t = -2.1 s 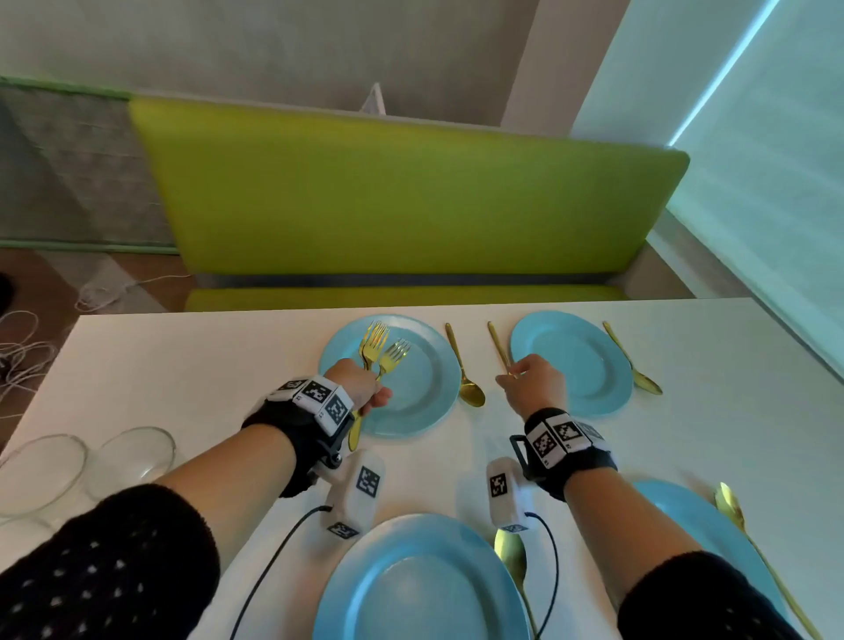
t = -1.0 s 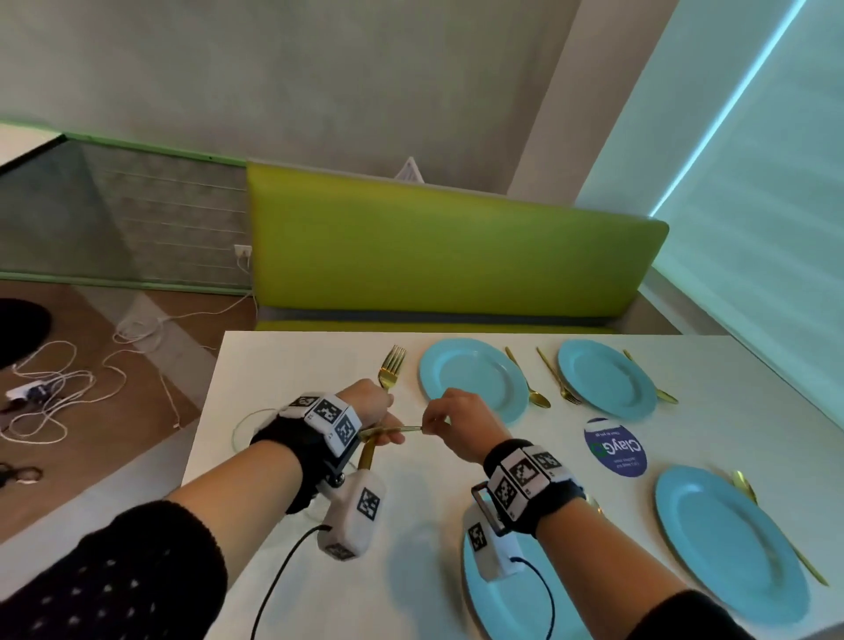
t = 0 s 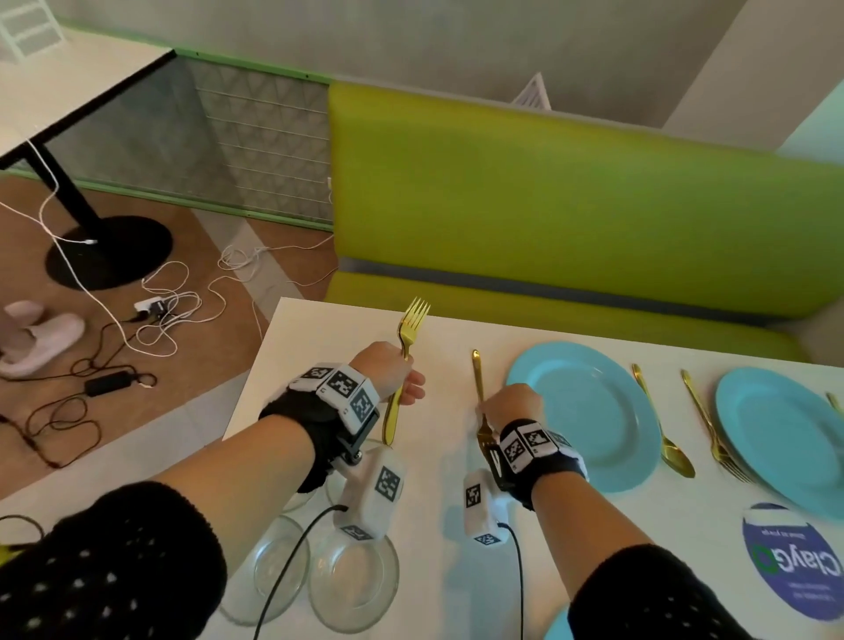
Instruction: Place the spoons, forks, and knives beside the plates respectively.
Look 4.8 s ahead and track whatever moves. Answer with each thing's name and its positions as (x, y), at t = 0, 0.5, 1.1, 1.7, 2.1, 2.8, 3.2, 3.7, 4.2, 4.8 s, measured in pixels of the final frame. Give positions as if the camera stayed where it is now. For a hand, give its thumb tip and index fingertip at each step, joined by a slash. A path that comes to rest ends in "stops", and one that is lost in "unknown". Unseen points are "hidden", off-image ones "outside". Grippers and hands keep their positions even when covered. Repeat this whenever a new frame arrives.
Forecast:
gold fork: (401, 363) (410, 370) (414, 374) (528, 536) outside outside outside outside outside outside
gold fork: (401, 363) (409, 370) (413, 373) (527, 520) outside outside outside outside outside outside
left hand: (409, 357)/(413, 365) (418, 361)/(421, 369) (421, 366)/(426, 372) (532, 530)/(541, 520) outside outside outside outside outside outside
right hand: (487, 410)/(493, 418) (489, 404)/(506, 406) (493, 400)/(516, 410) (566, 514)/(562, 542) outside outside outside outside outside outside

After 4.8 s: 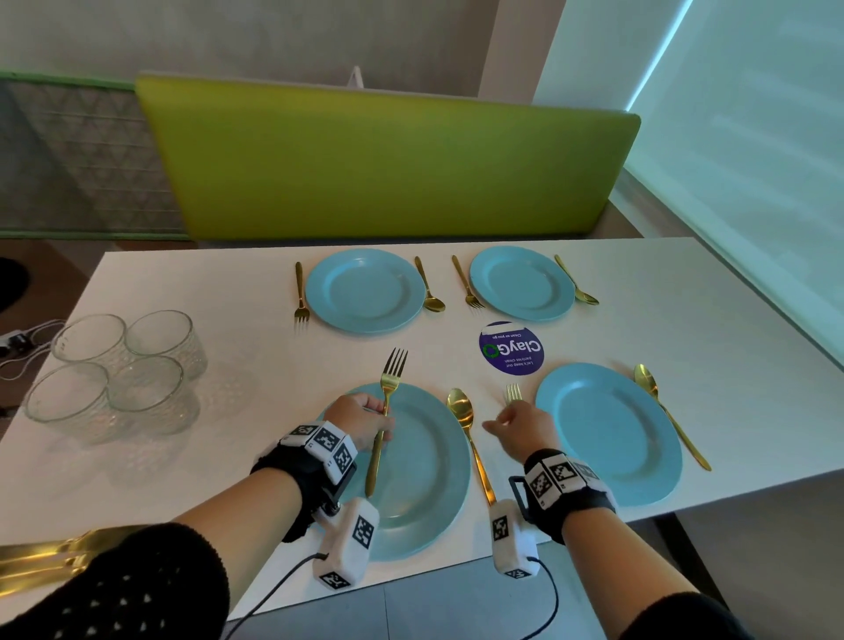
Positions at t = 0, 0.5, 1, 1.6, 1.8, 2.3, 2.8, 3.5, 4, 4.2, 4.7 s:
gold fork: (384, 416) (299, 440) (249, 483) (270, 485) (278, 477) (288, 472) (288, 471) (257, 465) (254, 452) stops
gold knife: hidden hidden (56, 568) (56, 568) (56, 568) (56, 568) (56, 568) (56, 568) (29, 559) (39, 554) (52, 531)
gold knife: hidden hidden (42, 564) (42, 564) (42, 564) (42, 564) (42, 564) (42, 564) (16, 560) (27, 556) (41, 534)
gold knife: hidden hidden (47, 557) (47, 557) (47, 557) (47, 557) (47, 557) (47, 557) (19, 558) (29, 554) (43, 531)
gold knife: hidden hidden (43, 553) (43, 553) (43, 553) (43, 553) (43, 553) (43, 553) (14, 557) (25, 553) (39, 532)
left hand: (389, 424)/(386, 415) (311, 431)/(306, 433) (190, 464)/(179, 466) (161, 460)/(154, 466) (159, 462)/(153, 466) (151, 470)/(147, 475) (138, 483)/(131, 486) (25, 538)/(55, 524) (34, 537)/(69, 511) (42, 534)/(70, 518) (61, 523)/(84, 510)
right hand: (482, 421)/(496, 423) (301, 447)/(302, 454) (251, 485)/(248, 498) (270, 486)/(280, 489) (285, 485)/(294, 485) (287, 479)/(321, 477) (285, 480)/(316, 486) (234, 491)/(268, 496) (204, 498)/(225, 496) (192, 501)/(205, 499) (210, 506)/(230, 502)

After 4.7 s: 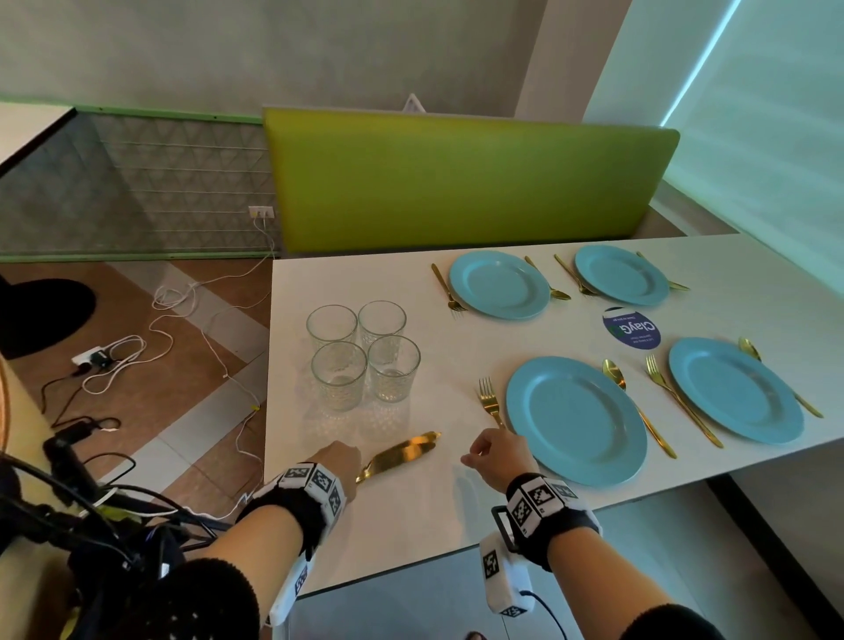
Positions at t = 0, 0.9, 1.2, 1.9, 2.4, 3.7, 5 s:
gold knife: (376, 466) (451, 427) (452, 431) (474, 434) (479, 429) (489, 431) (498, 446)
gold knife: (376, 466) (448, 423) (448, 426) (426, 400) (425, 397) (429, 402) (476, 374)
gold knife: (376, 465) (440, 421) (439, 424) (417, 398) (416, 395) (420, 399) (466, 370)
gold knife: (376, 465) (444, 422) (443, 424) (421, 399) (420, 396) (424, 400) (470, 372)
left hand: (346, 470)/(347, 464) (439, 449)/(441, 441) (440, 450)/(446, 447) (427, 413)/(426, 418) (422, 413)/(420, 414) (427, 416)/(426, 417) (476, 388)/(478, 389)
right hand: (464, 451)/(473, 450) (444, 429)/(452, 450) (447, 433)/(450, 452) (482, 441)/(487, 444) (493, 435)/(491, 443) (499, 440)/(500, 445) (546, 396)/(550, 406)

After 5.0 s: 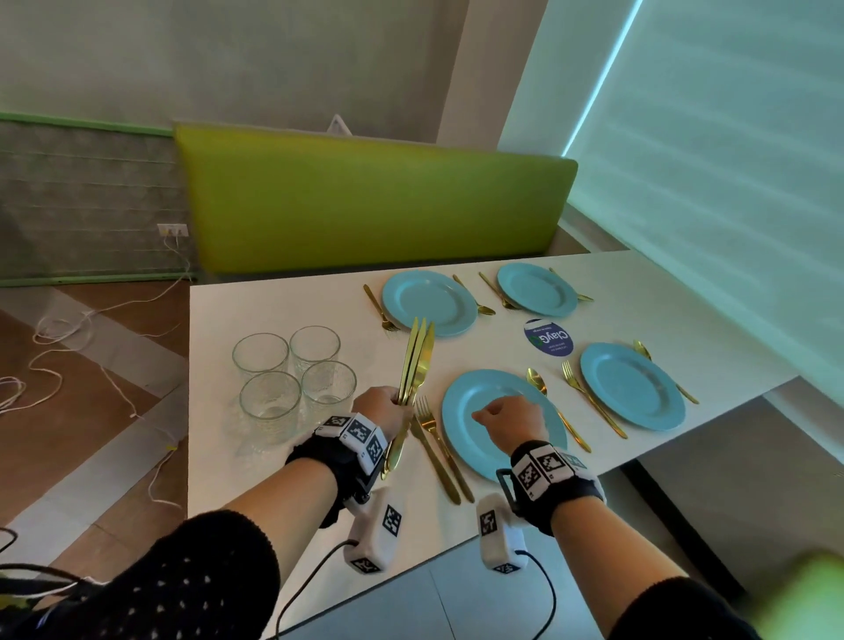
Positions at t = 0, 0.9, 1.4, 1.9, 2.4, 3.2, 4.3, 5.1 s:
gold knife: (411, 395) (529, 409) (530, 421) (526, 434) (530, 433) (534, 434) (546, 422) (547, 423)
gold knife: (402, 392) (494, 351) (506, 344) (521, 344) (529, 346) (534, 348) (510, 357) (517, 358)
gold knife: (406, 393) (498, 352) (511, 346) (525, 346) (533, 348) (539, 352) (515, 362) (522, 362)
left hand: (413, 408)/(415, 408) (498, 361)/(505, 365) (510, 349)/(517, 353) (526, 347)/(531, 351) (534, 349)/(538, 353) (540, 352)/(543, 357) (515, 364)/(519, 367) (521, 365)/(526, 368)
right hand: (478, 409)/(482, 418) (555, 380)/(563, 392) (584, 390)/(577, 392) (580, 398)/(580, 402) (591, 400)/(584, 406) (597, 399)/(593, 406) (592, 417)/(580, 413) (588, 413)/(585, 415)

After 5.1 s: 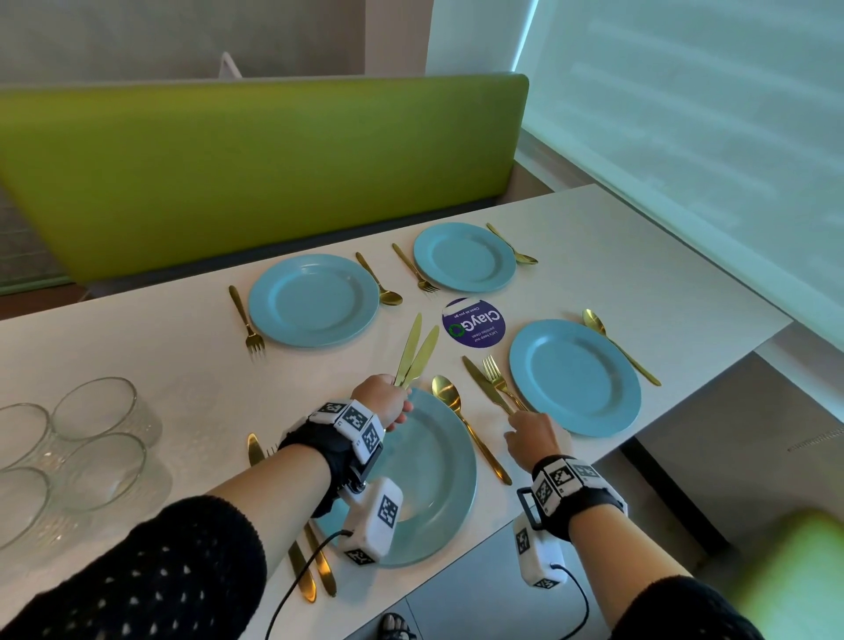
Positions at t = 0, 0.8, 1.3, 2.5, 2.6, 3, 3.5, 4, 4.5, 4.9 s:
gold knife: (502, 404) (497, 393) (494, 386) stops
gold knife: (398, 379) (335, 372) (409, 277) stops
gold knife: (405, 384) (325, 349) (279, 281) (258, 282) (259, 282) (258, 282) (255, 288) (281, 306) (214, 345) (142, 388)
left hand: (402, 390)/(412, 391) (335, 385)/(338, 379) (286, 288)/(294, 291) (260, 293)/(268, 285) (259, 293)/(268, 286) (256, 292)/(267, 286) (257, 299)/(266, 294) (269, 327)/(273, 322) (168, 454)/(165, 376) (93, 373)/(73, 337)
right hand: (511, 428)/(511, 426) (348, 369)/(345, 364) (413, 274)/(415, 280) (403, 270)/(409, 270) (404, 268)/(408, 270) (405, 267)/(408, 269) (410, 266)/(411, 268) (318, 285)/(317, 281) (181, 427)/(168, 436) (173, 390)/(183, 386)

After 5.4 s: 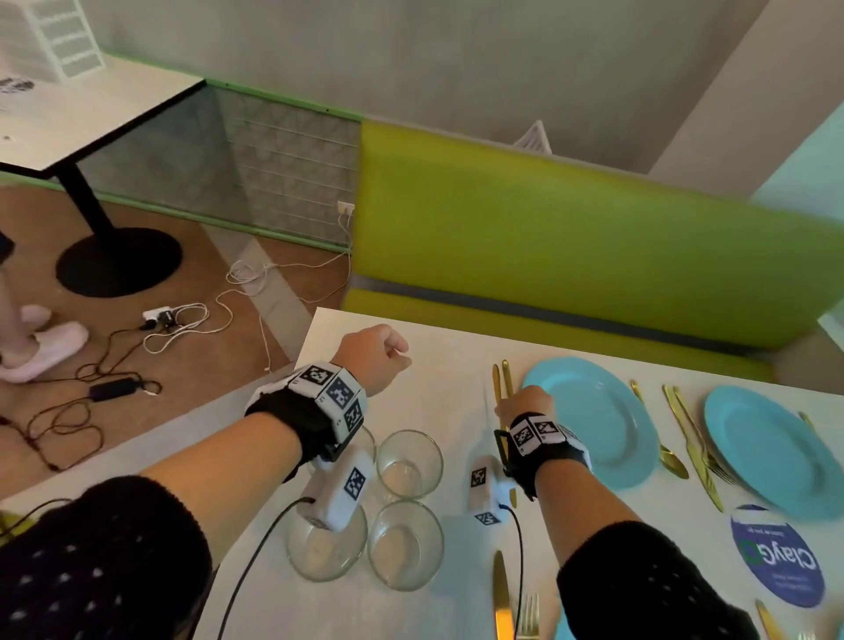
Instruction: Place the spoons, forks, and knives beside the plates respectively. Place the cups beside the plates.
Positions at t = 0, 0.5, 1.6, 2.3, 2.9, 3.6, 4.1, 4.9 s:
clear drinking glass: (324, 541) (324, 541) (324, 541) (324, 541) (324, 540) (484, 585) (763, 561) (840, 548)
clear drinking glass: (405, 544) (405, 544) (405, 544) (405, 544) (403, 545) (633, 634) outside outside
left hand: (408, 354)/(404, 347) (417, 342)/(416, 340) (388, 372)/(375, 343) (277, 579)/(273, 494) (348, 584)/(316, 499) outside/(471, 524) (770, 616)/(726, 506) (843, 593)/(792, 510)
right hand: (506, 409)/(507, 417) (505, 394)/(503, 402) (516, 404)/(525, 432) (403, 601)/(451, 526) (370, 587)/(420, 516) outside/(637, 602) outside outside

